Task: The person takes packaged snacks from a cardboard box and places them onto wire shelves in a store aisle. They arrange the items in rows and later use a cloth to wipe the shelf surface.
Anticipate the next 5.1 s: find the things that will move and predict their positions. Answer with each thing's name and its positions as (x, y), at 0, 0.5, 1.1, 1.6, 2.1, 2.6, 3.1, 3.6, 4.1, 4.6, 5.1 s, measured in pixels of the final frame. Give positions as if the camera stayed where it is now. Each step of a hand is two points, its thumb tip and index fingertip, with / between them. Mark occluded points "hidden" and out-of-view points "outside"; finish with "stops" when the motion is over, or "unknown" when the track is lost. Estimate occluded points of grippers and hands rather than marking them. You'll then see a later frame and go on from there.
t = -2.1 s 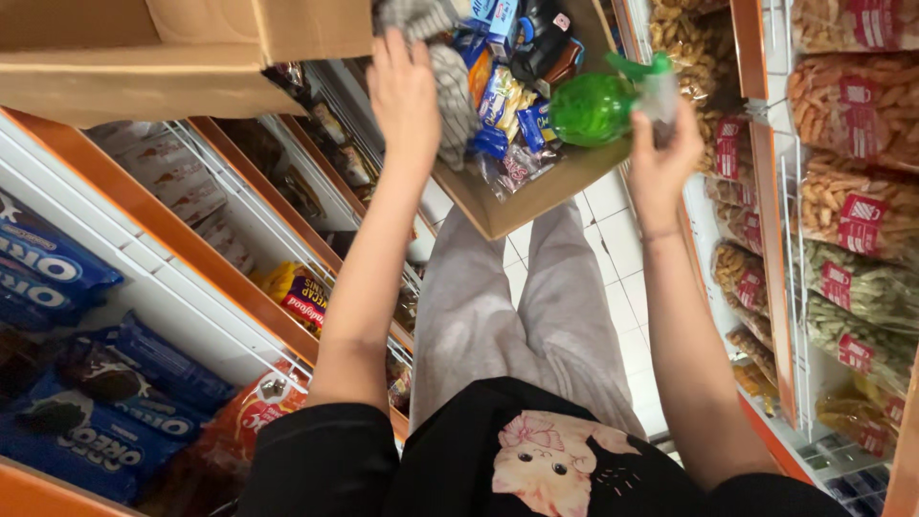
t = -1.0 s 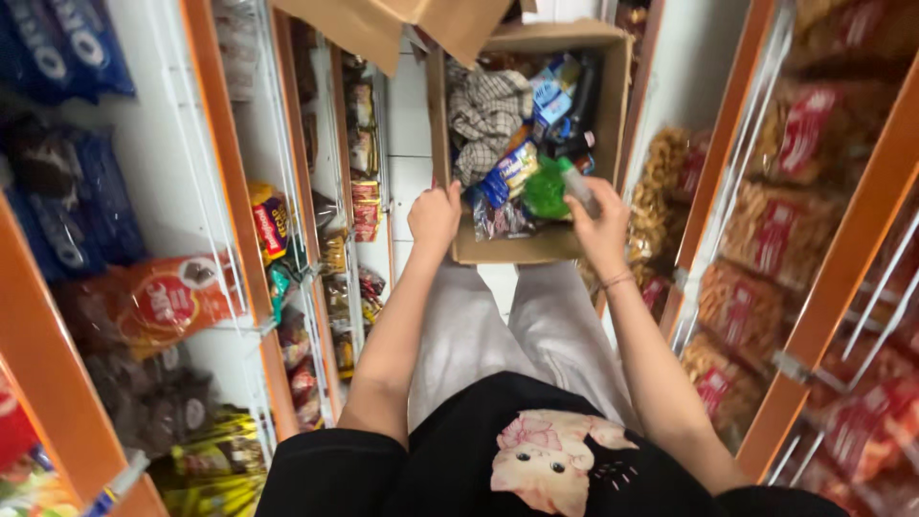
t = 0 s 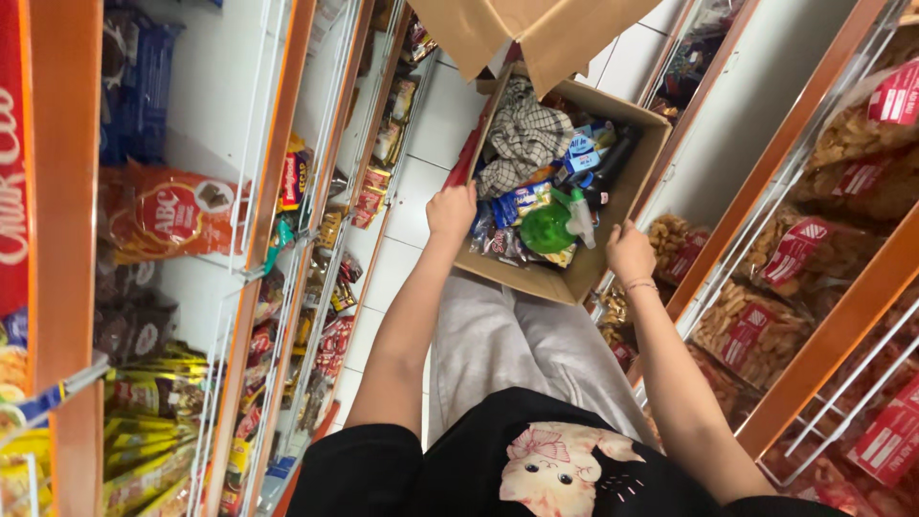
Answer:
cardboard box filled with snacks: (557, 187) (547, 182) (522, 183) (492, 175) (474, 179) stops
empty cardboard box: (524, 29) (524, 29) (524, 29) (524, 29) (524, 29) outside outside outside outside outside outside
left hand: (475, 181)/(461, 203) (467, 168)/(450, 184) (442, 171)/(427, 183) (411, 166)/(395, 181) (457, 22)/(449, 74) outside/(484, 7) outside/(525, 32) (549, 3)/(545, 33) outside/(567, 7) outside/(572, 1) outside
right hand: (615, 223)/(619, 227) (596, 230)/(599, 232) (571, 226)/(575, 234) (537, 226)/(542, 231) (627, 17)/(628, 64) outside outside outside outside outside outside

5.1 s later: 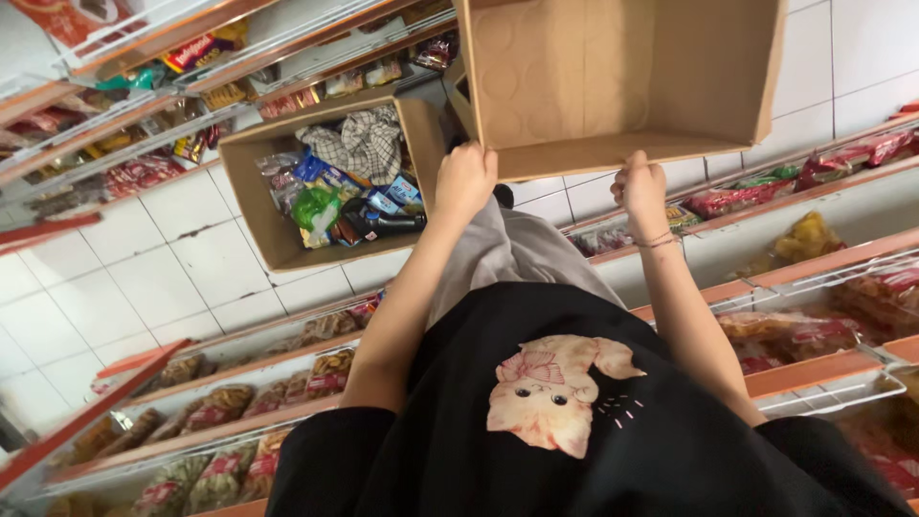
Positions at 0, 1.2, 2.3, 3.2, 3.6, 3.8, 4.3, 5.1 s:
empty cardboard box: (617, 72) (790, 37) outside (761, 0) stops
left hand: (489, 148)/(482, 162) outside/(660, 16) outside (661, 40)/(623, 74) (471, 211)/(454, 229) (421, 232)/(411, 250) (283, 251)/(295, 278) (256, 206)/(243, 211)
right hand: (634, 156)/(628, 177) (806, 139)/(772, 159) outside outside (497, 42)/(515, 49) (440, 56)/(454, 60) (356, 77)/(375, 77) (413, 160)/(436, 164)

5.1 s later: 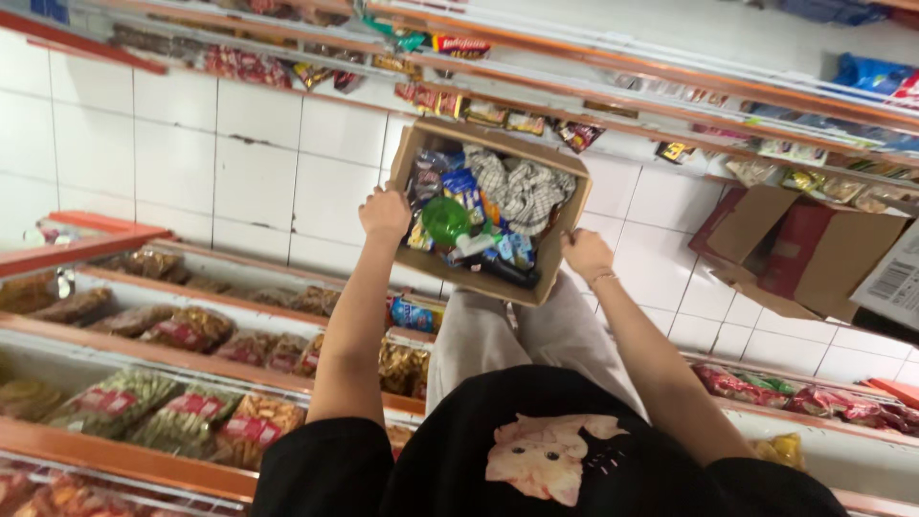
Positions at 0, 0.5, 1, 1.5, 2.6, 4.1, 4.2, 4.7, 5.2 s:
cardboard box filled with snacks: (485, 211) (483, 212) (465, 219) (340, 203) (302, 184) (331, 212) stops
red Bintang plastic crate: (494, 169) (494, 169) (494, 169) (494, 169) (494, 169) (491, 203) (501, 212) (533, 240) (537, 235)
left hand: (407, 192)/(388, 187) (402, 191)/(388, 198) (383, 215)/(376, 221) (277, 254)/(276, 261) (296, 239)/(299, 245) (437, 217)/(438, 211) (450, 231)/(451, 227) (484, 243)/(483, 231) (444, 195)/(441, 180)
right hand: (561, 232)/(573, 244) (561, 226)/(567, 237) (546, 229)/(552, 244) (436, 179)/(452, 190) (353, 142)/(364, 140) (468, 159)/(466, 138) (477, 170)/(471, 150) (510, 198)/(506, 184) (522, 209)/(519, 194)

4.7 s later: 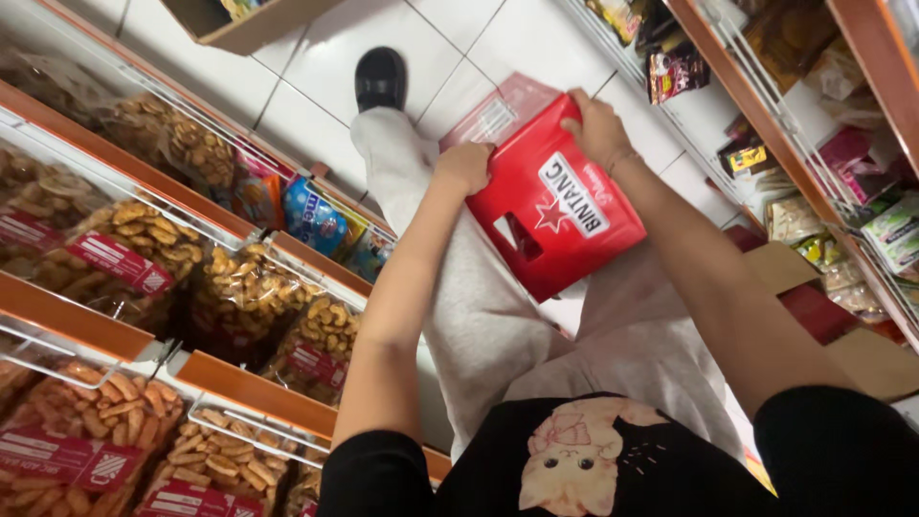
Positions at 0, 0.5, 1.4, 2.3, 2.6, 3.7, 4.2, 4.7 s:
cardboard box filled with snacks: (244, 14) (244, 14) outside outside outside stops
red Bintang plastic crate: (549, 194) (557, 190) (571, 165) stops
left hand: (488, 169)/(493, 149) (488, 61)/(496, 26) outside (409, 12)/(410, 15) outside outside outside outside
right hand: (563, 122)/(569, 95) (565, 146)/(571, 119) outside outside outside outside outside outside

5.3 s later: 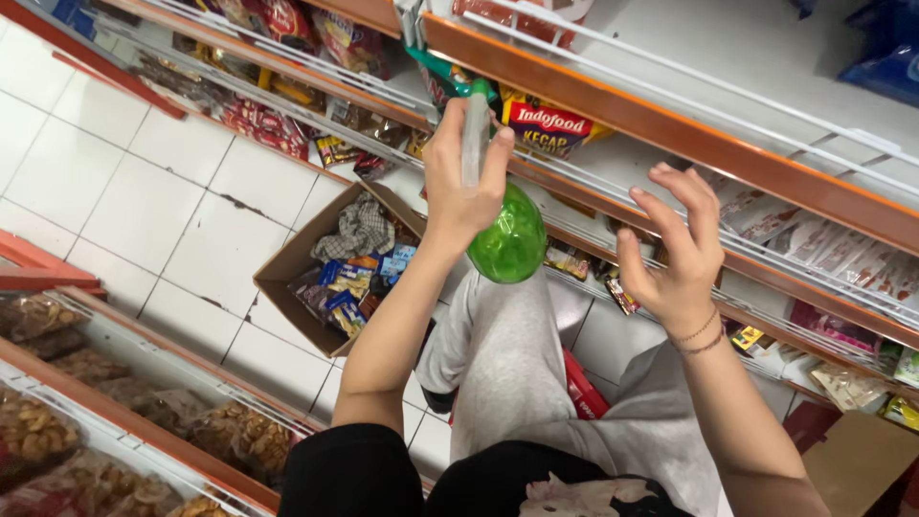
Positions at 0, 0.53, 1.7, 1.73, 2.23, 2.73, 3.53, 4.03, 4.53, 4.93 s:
green spray bottle: (501, 215) (603, 293) outside outside outside (895, 441) (689, 362) (592, 298) (502, 257) (406, 241)
left hand: (508, 131)/(492, 120) (646, 224)/(622, 189) outside outside outside outside (763, 334)/(737, 314) (615, 248)/(592, 245) (491, 205)/(481, 201) (398, 223)/(384, 225)
right hand: (627, 229)/(636, 194) (676, 272)/(694, 238) outside outside outside (829, 419)/(894, 421) (650, 376)/(694, 344) (574, 333)/(595, 279) (499, 297)/(506, 236) (424, 275)/(412, 227)

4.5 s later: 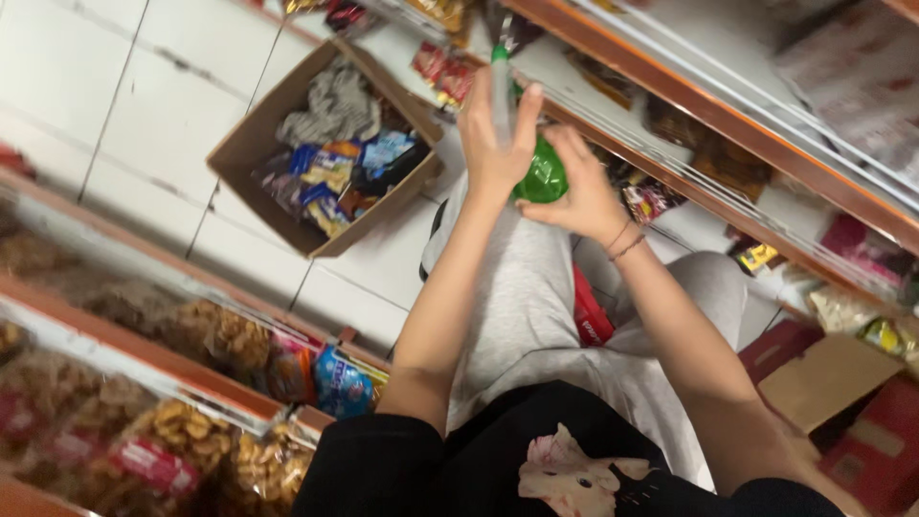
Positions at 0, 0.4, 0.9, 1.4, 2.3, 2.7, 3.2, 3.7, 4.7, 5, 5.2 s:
green spray bottle: (534, 158) (416, 128) (384, 128) stops
checkered cloth: (332, 108) (332, 108) (332, 108) (332, 108) (288, 186) (301, 181) stops
olive green cloth: hidden hidden hidden hidden (340, 99) (340, 99) (350, 98) (418, 127) (810, 308) (824, 358) (824, 372)
left hand: (538, 84)/(521, 78) (399, 102)/(381, 104) (404, 169)/(400, 148) (357, 130)/(351, 107) (337, 144)/(327, 130) (360, 123)/(361, 121) (334, 115)/(338, 110) (372, 126)/(380, 103) (798, 253)/(829, 221) (842, 366)/(874, 350) (847, 393)/(897, 390)
right hand: (525, 209)/(543, 131) (429, 174)/(417, 110) (439, 171)/(430, 162) (419, 166)/(411, 156) (408, 166)/(396, 156) (416, 159)/(405, 150) (418, 159)/(405, 145) (468, 130)/(449, 123) outside/(887, 285) (872, 317)/(906, 273) (846, 320)/(851, 278)

